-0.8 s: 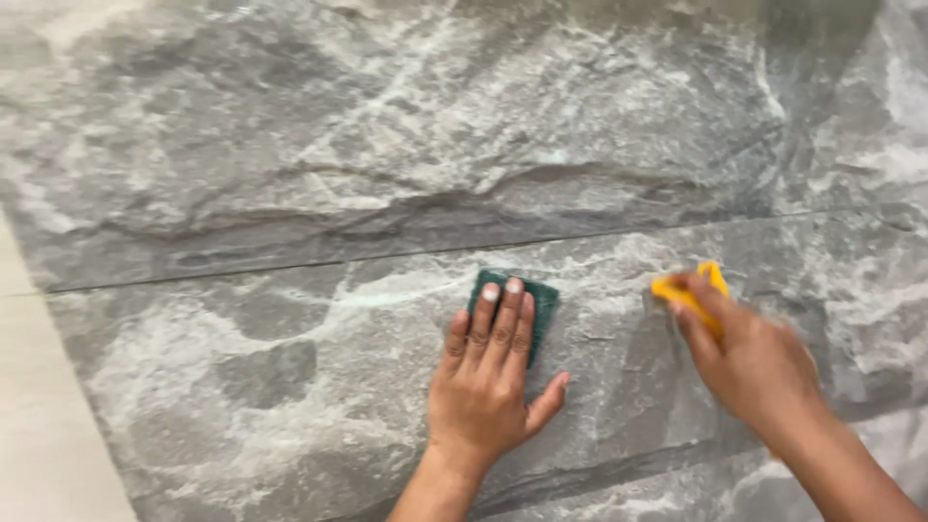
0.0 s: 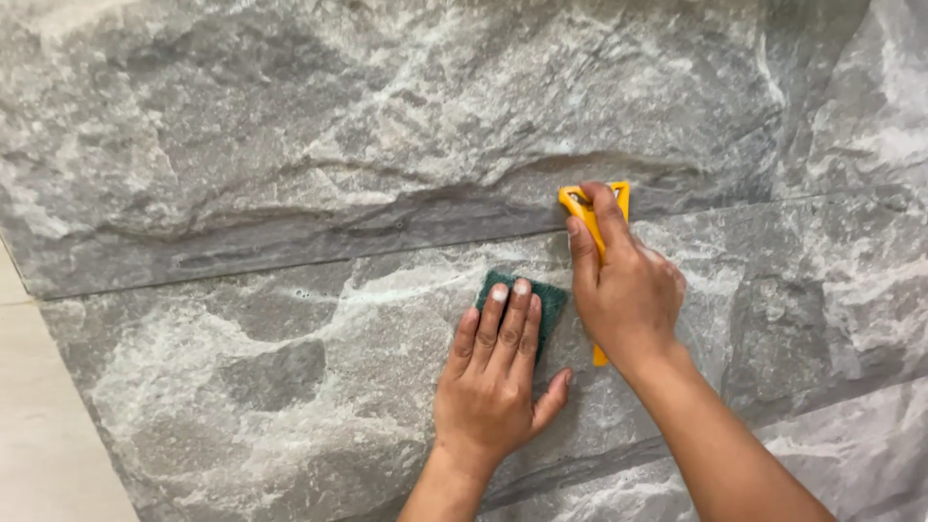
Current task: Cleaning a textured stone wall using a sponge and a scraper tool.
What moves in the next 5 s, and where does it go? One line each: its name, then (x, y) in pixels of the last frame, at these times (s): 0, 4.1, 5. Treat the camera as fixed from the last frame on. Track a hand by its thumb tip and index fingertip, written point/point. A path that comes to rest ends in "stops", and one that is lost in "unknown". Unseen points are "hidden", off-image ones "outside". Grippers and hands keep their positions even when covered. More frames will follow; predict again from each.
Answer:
green scouring sponge: (522, 310) (59, 351) (117, 436)
yellow scraper: (597, 232) hidden (242, 325)
left hand: (565, 371)/(530, 300) (222, 397)/(80, 338) (217, 479)/(106, 428)

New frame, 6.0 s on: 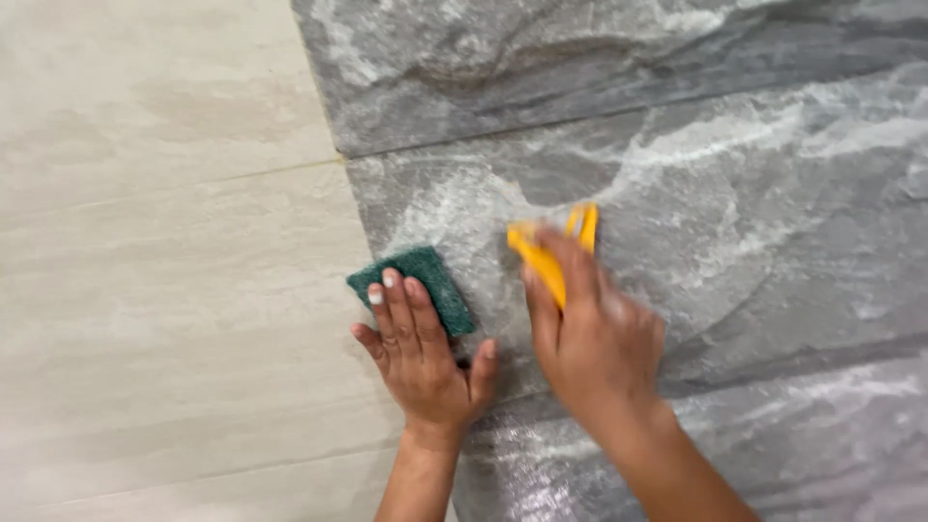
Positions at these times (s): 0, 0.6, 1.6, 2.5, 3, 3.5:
green scouring sponge: (412, 294) (417, 294) (436, 301) (418, 309) stops
yellow scraper: (558, 261) (759, 367) (766, 400) (787, 394) (785, 401) (788, 383)
left hand: (492, 333)/(406, 280) (481, 336)/(410, 287) (489, 333)/(415, 287) (460, 346)/(397, 301) unknown
right hand: (533, 272)/(555, 228) (728, 379)/(747, 349) (788, 375)/(794, 358) (800, 373)/(808, 360) (806, 377)/(817, 364) (795, 366)/(816, 350)

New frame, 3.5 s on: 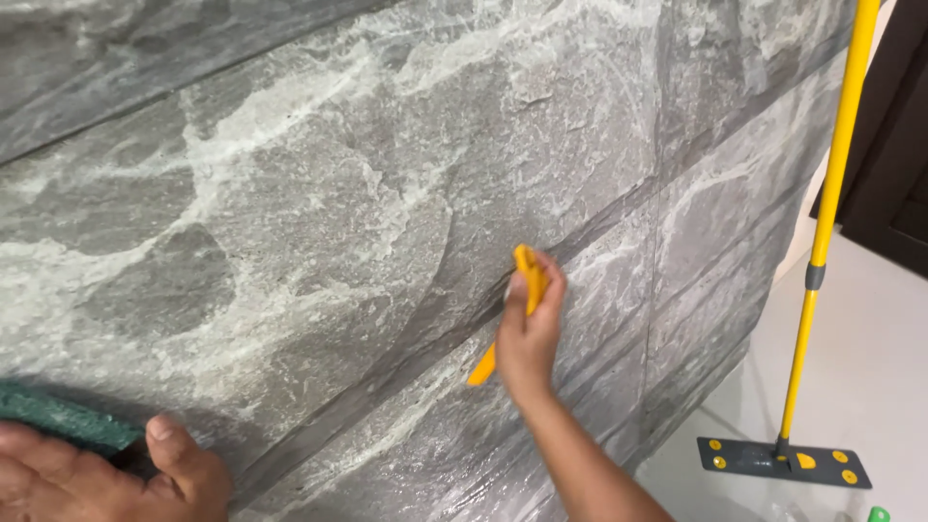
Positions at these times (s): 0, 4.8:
green scouring sponge: (61, 423) (276, 395)
yellow scraper: (522, 299) (725, 390)
left hand: (159, 430)/(12, 439) (388, 390)/(274, 397)
right hand: (519, 283)/(535, 259) (695, 410)/(695, 375)

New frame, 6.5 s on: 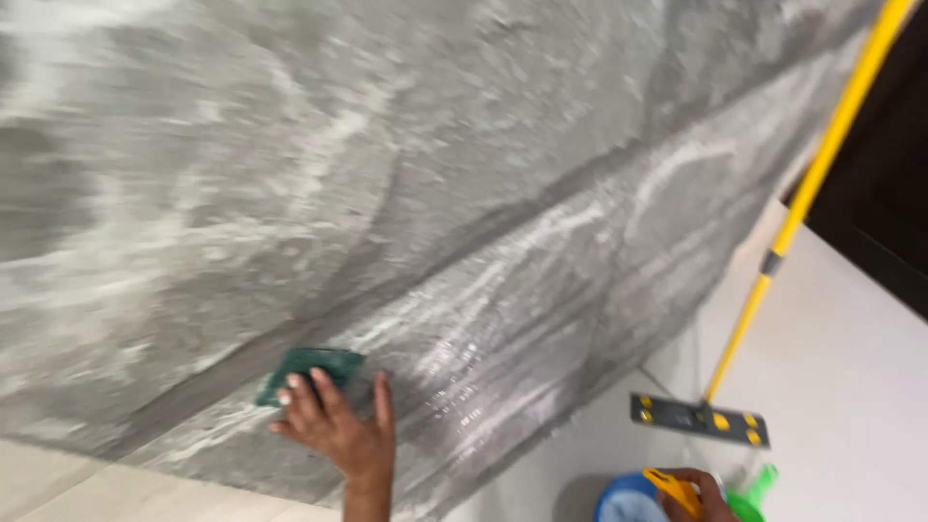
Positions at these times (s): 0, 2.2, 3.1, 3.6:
green scouring sponge: (310, 376) (687, 498) (682, 342) (678, 211)
yellow scraper: (676, 490) (542, 451) (572, 362) hidden
left hand: (380, 376)/(319, 369) (542, 510)/(532, 499) unknown
right hand: (664, 489)/(679, 472) (704, 476)/(693, 478) unknown

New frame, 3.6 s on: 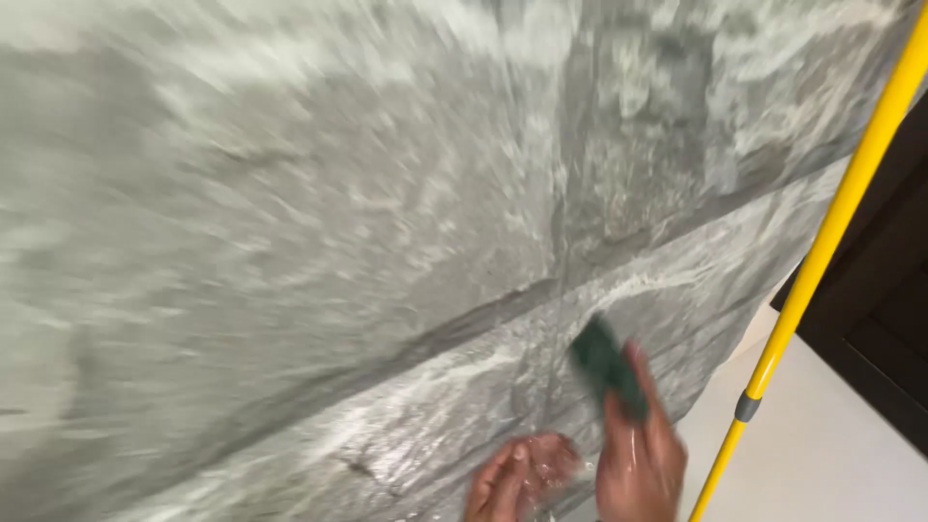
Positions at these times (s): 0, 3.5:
green scouring sponge: (608, 367) (582, 310)
right hand: (632, 392)/(654, 347) (558, 347)/(608, 287)

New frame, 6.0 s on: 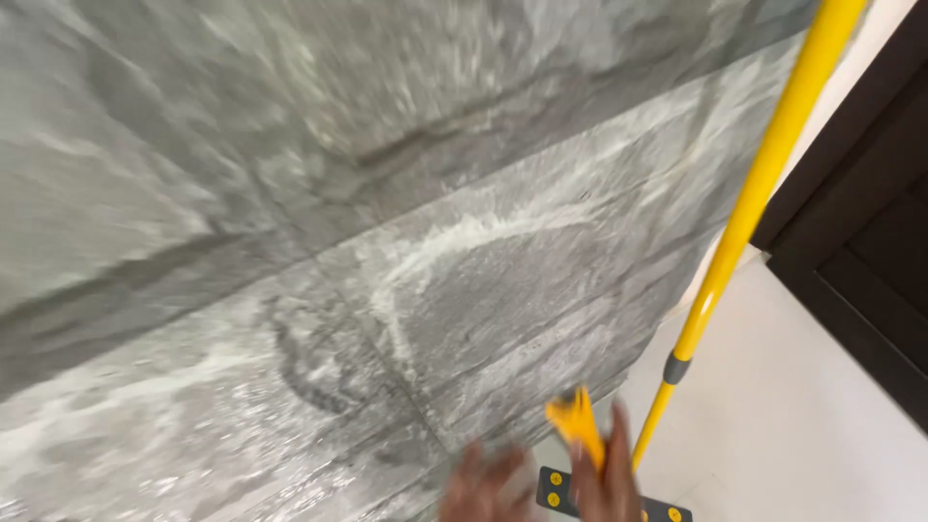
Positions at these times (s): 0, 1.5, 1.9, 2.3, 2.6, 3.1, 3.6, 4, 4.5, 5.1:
yellow scraper: (579, 426) (585, 293) (563, 329) (590, 299) (595, 293) (598, 306) (600, 309) (606, 310) (593, 307) (589, 300)
left hand: (488, 447)/(486, 405) (439, 313)/(443, 263) (449, 334)/(451, 275) (445, 331)/(448, 273) (442, 329)/(444, 271) (451, 335)/(447, 280) (449, 345)/(450, 288) (442, 348)/(443, 287) (441, 344)/(442, 285) (450, 345)/(452, 292)
right hand: (585, 422)/(627, 379) (568, 301)/(588, 261) (561, 308)/(586, 268) (573, 297)/(595, 256) (574, 299)/(596, 260) (580, 306)/(599, 271) (596, 293)/(606, 281) (593, 287)/(592, 296) stops

